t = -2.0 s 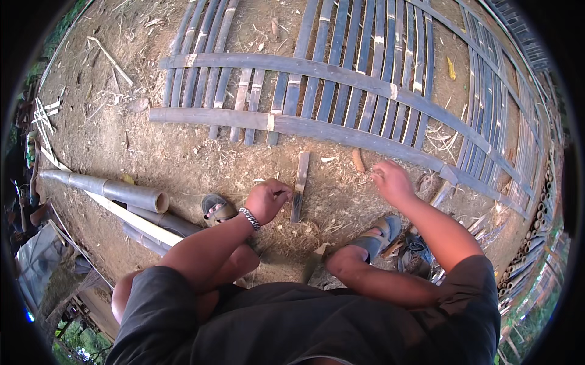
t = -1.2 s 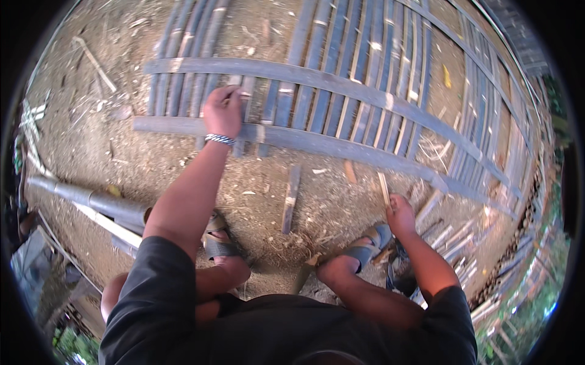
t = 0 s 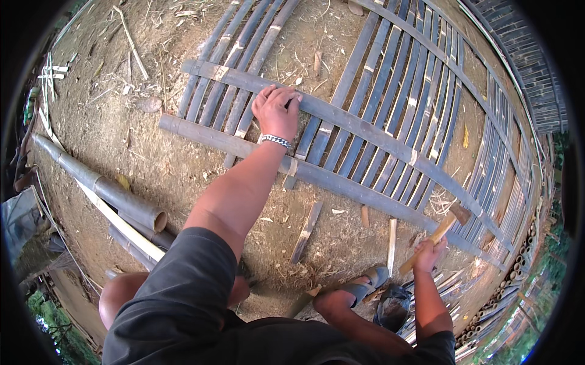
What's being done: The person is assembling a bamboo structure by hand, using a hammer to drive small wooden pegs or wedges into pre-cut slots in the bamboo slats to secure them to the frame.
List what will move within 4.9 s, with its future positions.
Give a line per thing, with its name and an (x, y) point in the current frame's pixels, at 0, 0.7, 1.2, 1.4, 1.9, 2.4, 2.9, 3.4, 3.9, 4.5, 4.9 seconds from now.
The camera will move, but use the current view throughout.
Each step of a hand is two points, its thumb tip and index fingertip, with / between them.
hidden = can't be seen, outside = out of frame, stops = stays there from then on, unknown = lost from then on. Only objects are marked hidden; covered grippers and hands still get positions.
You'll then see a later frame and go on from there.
hatchet with wooden handle: (440, 233) (338, 119) (324, 105) (322, 110) (350, 104) (357, 102) (353, 95) (331, 106) (333, 93) (315, 104) (318, 105)
right hand: (428, 240)/(439, 231) (345, 152)/(349, 129) (336, 139)/(340, 115) (334, 145)/(337, 121) (347, 130)/(355, 113) (351, 119)/(355, 114) (351, 124)/(353, 121) (345, 147)/(346, 123) (338, 132)/(339, 127) (336, 142)/(336, 122) (337, 143)/(337, 123)

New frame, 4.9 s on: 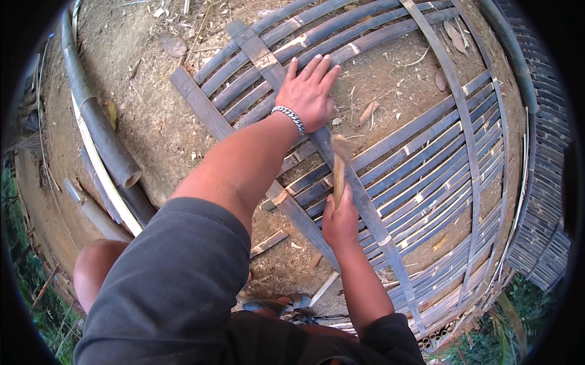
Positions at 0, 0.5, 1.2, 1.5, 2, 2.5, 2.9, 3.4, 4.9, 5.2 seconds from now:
hatchet with wooden handle: (339, 169) (343, 168) (333, 167) (332, 168) (359, 193) (372, 226) stops
right hand: (332, 199)/(344, 180) (330, 196)/(345, 178) (327, 198)/(335, 192) (329, 194)/(339, 181) (344, 211)/(356, 201) (354, 232)/(359, 225) stops

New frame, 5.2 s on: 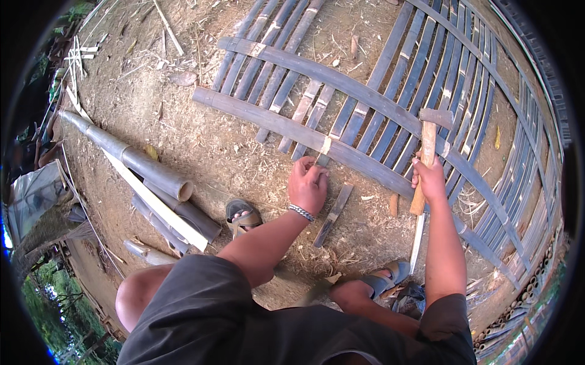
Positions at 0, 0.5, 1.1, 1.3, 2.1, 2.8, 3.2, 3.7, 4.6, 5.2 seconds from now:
hatchet with wooden handle: (428, 147) (428, 147) (428, 147) (428, 146) (429, 147) (429, 147) (429, 147) (408, 118) (359, 67) (357, 67)

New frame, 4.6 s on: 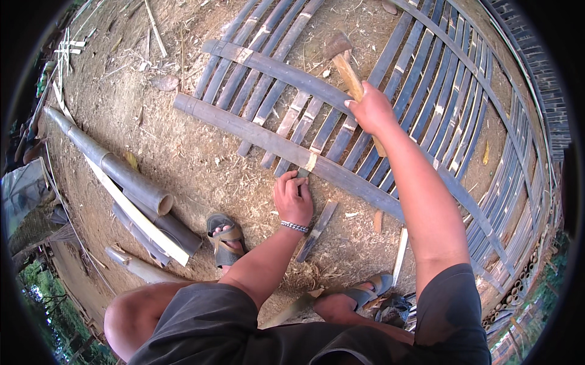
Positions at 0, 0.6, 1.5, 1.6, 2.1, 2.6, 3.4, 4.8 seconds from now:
hatchet with wooden handle: (350, 78) (348, 79) (348, 78) (347, 78) (376, 85) (403, 104) (407, 121) (360, 147)
left hand: (304, 181)/(301, 180) (304, 182)/(301, 181) (304, 181)/(301, 182) (304, 181)/(301, 182) (298, 171)/(293, 172) (328, 54)/(326, 52) (336, 79)/(337, 76) (343, 113)/(340, 111)
right hand: (348, 104)/(359, 86) (349, 104)/(359, 91) (350, 104)/(360, 88) (349, 103)/(359, 89) (364, 106)/(374, 99) (388, 117)/(394, 116) (390, 127)/(397, 135) (345, 165)/(355, 158)

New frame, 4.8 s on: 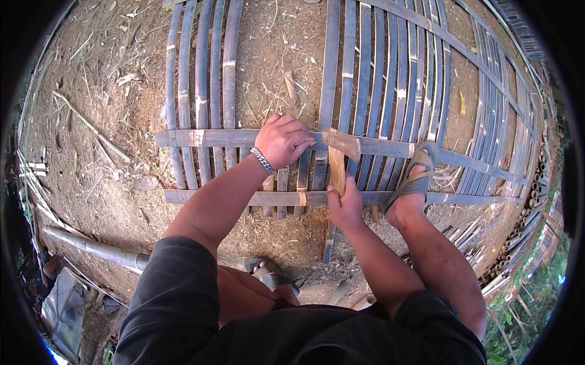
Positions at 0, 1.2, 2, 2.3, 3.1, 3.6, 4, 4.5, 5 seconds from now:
hatchet with wooden handle: (337, 162) (351, 175) (349, 175) (340, 166) (337, 168) (358, 183) (337, 167) (345, 163) (337, 164)
left hand: (310, 143)/(306, 142) (309, 141)/(304, 141) (308, 140)/(304, 140) (305, 139)/(305, 136) (290, 122)/(294, 107) (291, 121)/(295, 106) (291, 121)/(295, 105) (301, 131)/(306, 127) (301, 132)/(304, 129)

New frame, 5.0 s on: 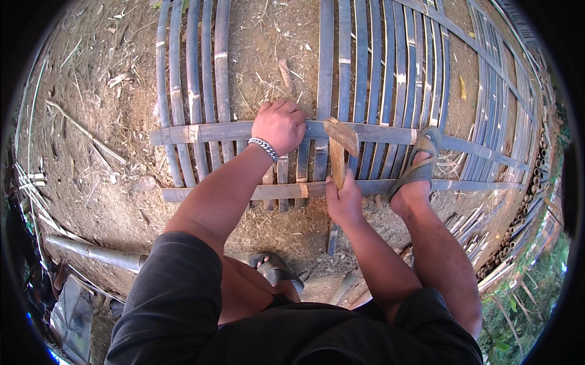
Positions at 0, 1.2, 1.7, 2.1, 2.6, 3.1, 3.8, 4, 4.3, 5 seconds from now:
hatchet with wooden handle: (338, 153) (331, 159) (323, 153) (342, 159) (335, 162) (329, 170) (327, 221) stops
left hand: (300, 122)/(303, 118) (302, 123)/(302, 119) (301, 123)/(303, 120) (300, 131)/(302, 116) (303, 145)/(299, 118) stops
right hand: (328, 179)/(338, 162) (327, 184)/(334, 166) (322, 180)/(330, 164) (331, 181)/(340, 167) (327, 185)/(336, 169) (323, 196)/(332, 181) (348, 230)/(337, 216) (349, 227)/(336, 216) (349, 227)/(336, 215) (344, 233)/(339, 217)

